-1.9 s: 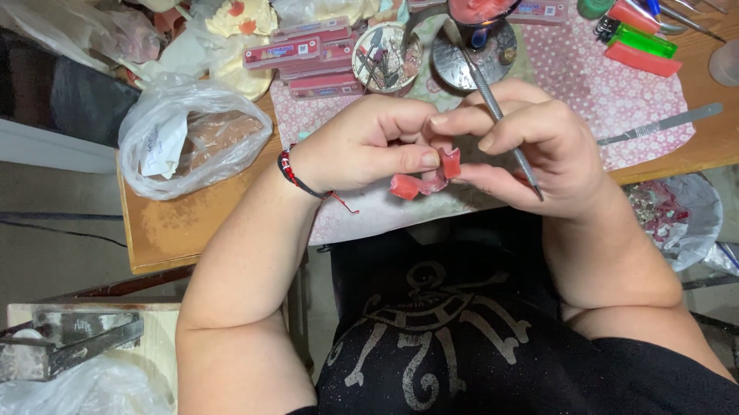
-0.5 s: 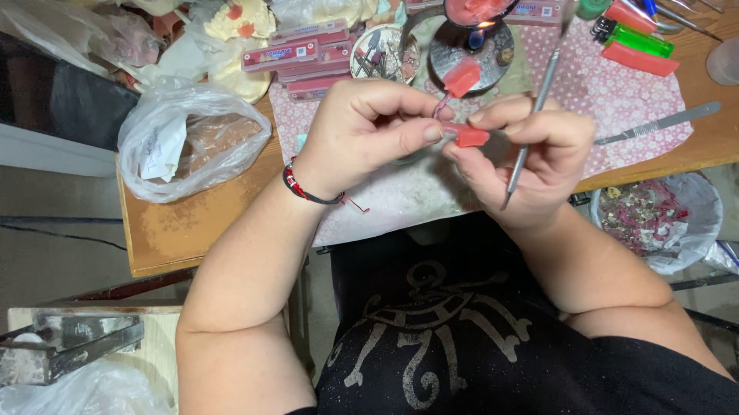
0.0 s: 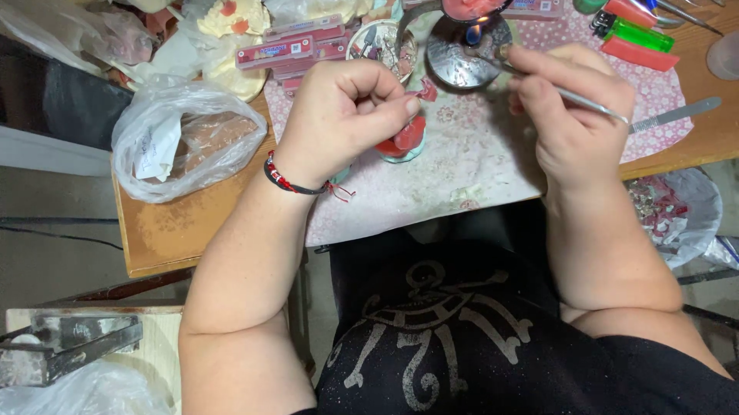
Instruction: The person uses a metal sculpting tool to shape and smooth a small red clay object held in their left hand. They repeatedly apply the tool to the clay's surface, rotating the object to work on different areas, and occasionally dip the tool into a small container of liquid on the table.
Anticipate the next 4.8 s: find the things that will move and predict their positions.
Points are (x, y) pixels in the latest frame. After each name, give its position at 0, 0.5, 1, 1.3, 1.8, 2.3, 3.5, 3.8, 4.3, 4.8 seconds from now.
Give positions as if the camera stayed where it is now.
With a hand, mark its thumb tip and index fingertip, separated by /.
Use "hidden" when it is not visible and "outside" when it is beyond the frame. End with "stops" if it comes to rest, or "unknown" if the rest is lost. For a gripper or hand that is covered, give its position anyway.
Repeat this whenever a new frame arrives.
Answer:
metal sculpting tool: (560, 91) (548, 72) (546, 71) (545, 72) (543, 73) (543, 73) (500, 138) stops
left hand: (416, 106)/(397, 119) (410, 104)/(391, 116) (405, 97)/(391, 115) (404, 95)/(391, 113) (402, 95)/(390, 114) (403, 97)/(391, 116) (402, 106)/(387, 119) stops
right hand: (524, 71)/(516, 52) (537, 64)/(528, 53) (535, 67)/(529, 53) (536, 67)/(528, 52) (535, 70)/(527, 53) (536, 70)/(526, 55) (498, 147)/(482, 133) (497, 148)/(480, 134) (495, 149)/(478, 136) (499, 145)/(480, 133)

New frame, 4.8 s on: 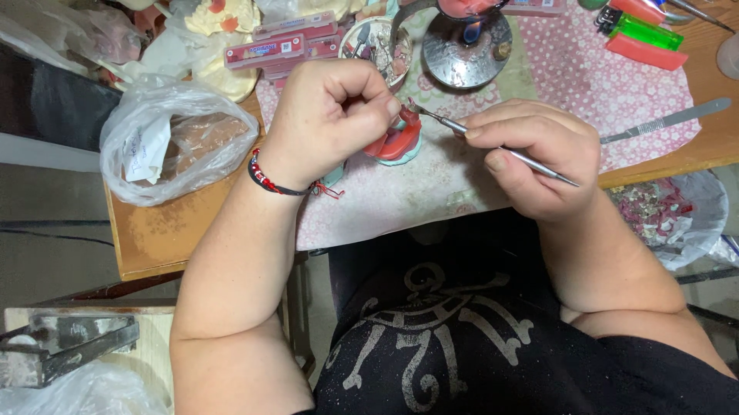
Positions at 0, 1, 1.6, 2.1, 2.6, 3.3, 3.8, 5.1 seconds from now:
metal sculpting tool: (494, 144) (495, 141) (493, 146) (490, 148) (493, 149) (489, 152) (489, 152) (574, 39)
small red and pink wax denture piece: (408, 114) (408, 115) (409, 113) (408, 110) (408, 108) (408, 110) (408, 110) (402, 96)
left hand: (392, 108)/(377, 123) (392, 105)/(381, 125) (391, 108)/(376, 123) (396, 103)/(375, 123) (394, 102)/(374, 124) (393, 103)/(376, 125) (393, 102)/(378, 122) (405, 101)/(399, 111)
right hand: (493, 152)/(474, 138) (493, 151)/(478, 133) (490, 158)/(472, 138) (488, 160)/(471, 142) (490, 159)/(472, 141) (487, 163)/(469, 144) (487, 162)/(470, 144) (558, 35)/(551, 18)

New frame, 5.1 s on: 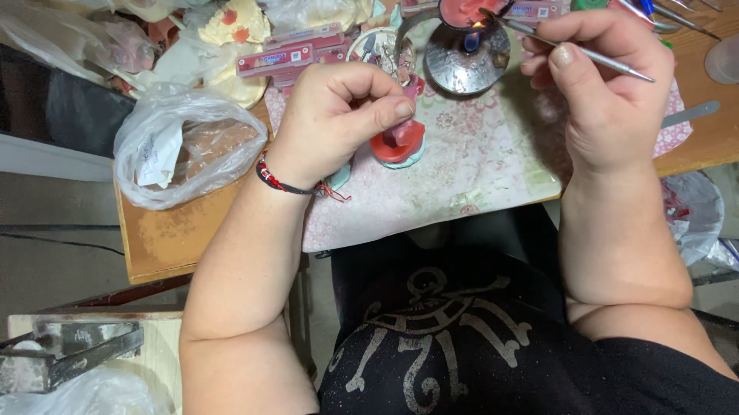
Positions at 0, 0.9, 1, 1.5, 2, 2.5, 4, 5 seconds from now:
metal sculpting tool: (568, 47) (556, 57) (556, 58) (557, 57) (555, 60) (557, 61) (510, 118) (517, 115)
small red and pink wax denture piece: (408, 101) (412, 77) (413, 77) (408, 75) (411, 77) (411, 76) (416, 86) (416, 87)
left hand: (410, 105)/(405, 115) (407, 97)/(404, 95) (406, 96)/(404, 95) (404, 94)/(398, 91) (403, 93)/(402, 93) (404, 94)/(401, 93) (408, 100)/(405, 98) (408, 101)/(403, 100)
right hand: (552, 43)/(546, 28) (552, 45)/(536, 43) (552, 47)/(537, 42) (559, 45)/(538, 41) (554, 49)/(537, 43) (556, 48)/(539, 45) (518, 126)/(494, 109) (529, 119)/(504, 105)

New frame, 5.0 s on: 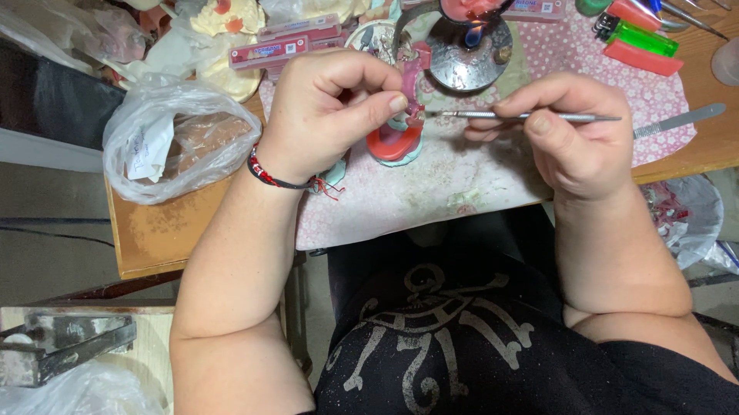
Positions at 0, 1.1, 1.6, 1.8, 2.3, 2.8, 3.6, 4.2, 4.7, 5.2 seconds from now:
metal sculpting tool: (517, 115) (523, 112) (518, 117) (512, 122) (521, 119) (516, 120) (519, 110) (596, 23) (591, 29) (584, 71)
small red and pink wax denture piece: (413, 84) (416, 88) (415, 88) (415, 89) (413, 89) (413, 88) (413, 87) (405, 79) (404, 73) (400, 63)
left hand: (405, 99)/(400, 98) (405, 104)/(405, 100) (404, 103)/(403, 100) (405, 104)/(403, 98) (404, 102)/(403, 98) (405, 103)/(402, 97) (403, 103)/(401, 98) (394, 93)/(392, 93) (395, 87)/(390, 89) (390, 79)/(386, 80)
right hand: (529, 120)/(504, 105) (531, 117)/(505, 103) (526, 124)/(504, 106) (519, 127)/(496, 113) (526, 124)/(502, 110) (524, 127)/(501, 112) (526, 116)/(502, 97) (583, 15)/(572, 5) (620, 27)/(599, 20) (599, 57)/(589, 77)

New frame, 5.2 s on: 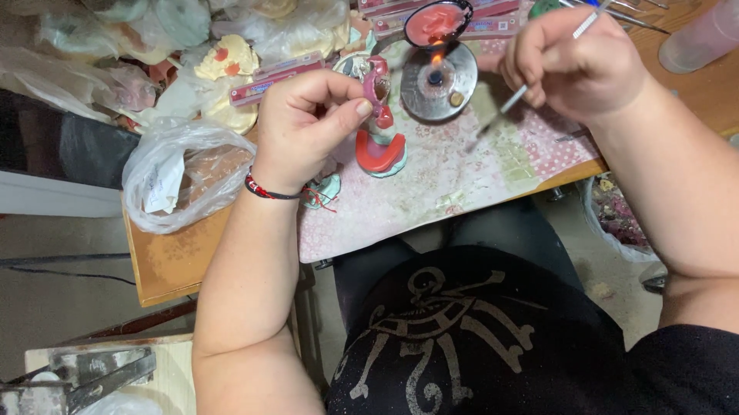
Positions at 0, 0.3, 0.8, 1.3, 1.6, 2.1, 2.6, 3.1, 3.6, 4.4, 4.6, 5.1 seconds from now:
metal sculpting tool: (536, 80) (557, 108) (566, 87) (548, 95) (506, 96) stops
small red and pink wax denture piece: (375, 90) (378, 94) (360, 118) (311, 197) (297, 206) (273, 206) (299, 180) (298, 187) (303, 190) (304, 187) (295, 196) (204, 205)
small teal dental cast: (322, 190) (322, 190) (322, 190) (322, 190) (322, 190) (322, 190) (322, 190) (312, 187) (313, 188) (313, 188) (305, 196) (211, 203)
clear plastic bag with paper slip: (187, 174) (187, 174) (187, 174) (187, 174) (187, 174) (187, 174) (187, 174) (187, 174) (187, 174) (204, 174) (207, 175) (229, 190)
metal spirit burner with wax dish: (439, 82) (452, 97) stops
left hand: (368, 103)/(365, 105) (369, 104)/(366, 105) (353, 137)/(348, 129) (304, 212)/(307, 201) (289, 224)/(293, 213) (280, 226)/(276, 217) (262, 219)/(243, 238) (323, 214)/(293, 182) (320, 212)/(296, 181) (193, 192)/(150, 192) (159, 193)/(150, 188) (179, 231)/(167, 192)
right hand: (543, 67)/(538, 84) (557, 108)/(550, 120) (560, 91)/(542, 94) (532, 89)/(542, 82) (405, 199)/(413, 192) (290, 235)/(288, 219) (318, 185)/(318, 180) (316, 193)/(316, 185) (318, 185)/(324, 185) (332, 192)/(323, 184) (321, 191)/(309, 190) (224, 199)/(216, 196)

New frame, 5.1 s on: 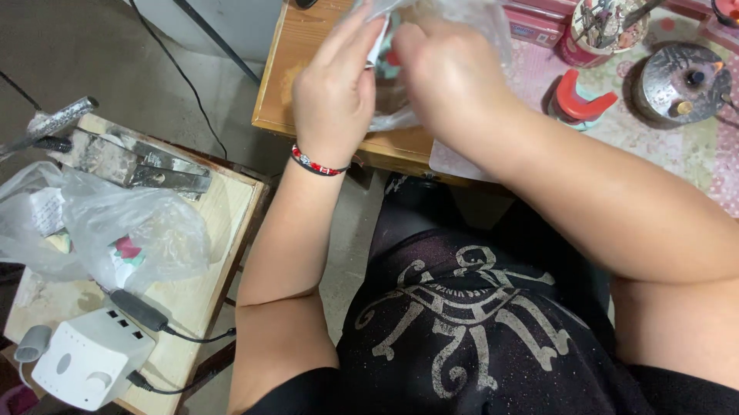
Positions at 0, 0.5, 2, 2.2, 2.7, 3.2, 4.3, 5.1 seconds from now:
metal sculpting tool: (731, 105) (731, 105) outside outside outside outside outside outside
small red and pink wax denture piece: (391, 58) hidden (393, 39) stops
dental cast with red U-shaped wax rim: (582, 100) (582, 100) (631, 101) (655, 82) (704, 35) (684, 55) (685, 66) (676, 65)
clear plastic bag with paper slip: (421, 58) (385, 49) (393, 55) stops
left hand: (353, 69)/(383, 19) (349, 53)/(378, 12) (632, 136)/(643, 52) (646, 126)/(675, 39) (672, 63)/outside (652, 63)/(722, 7) (657, 71)/(735, 17) (628, 60)/(737, 26)
right hand: (411, 64)/(410, 54) (395, 40)/(396, 35) outside outside outside outside outside outside

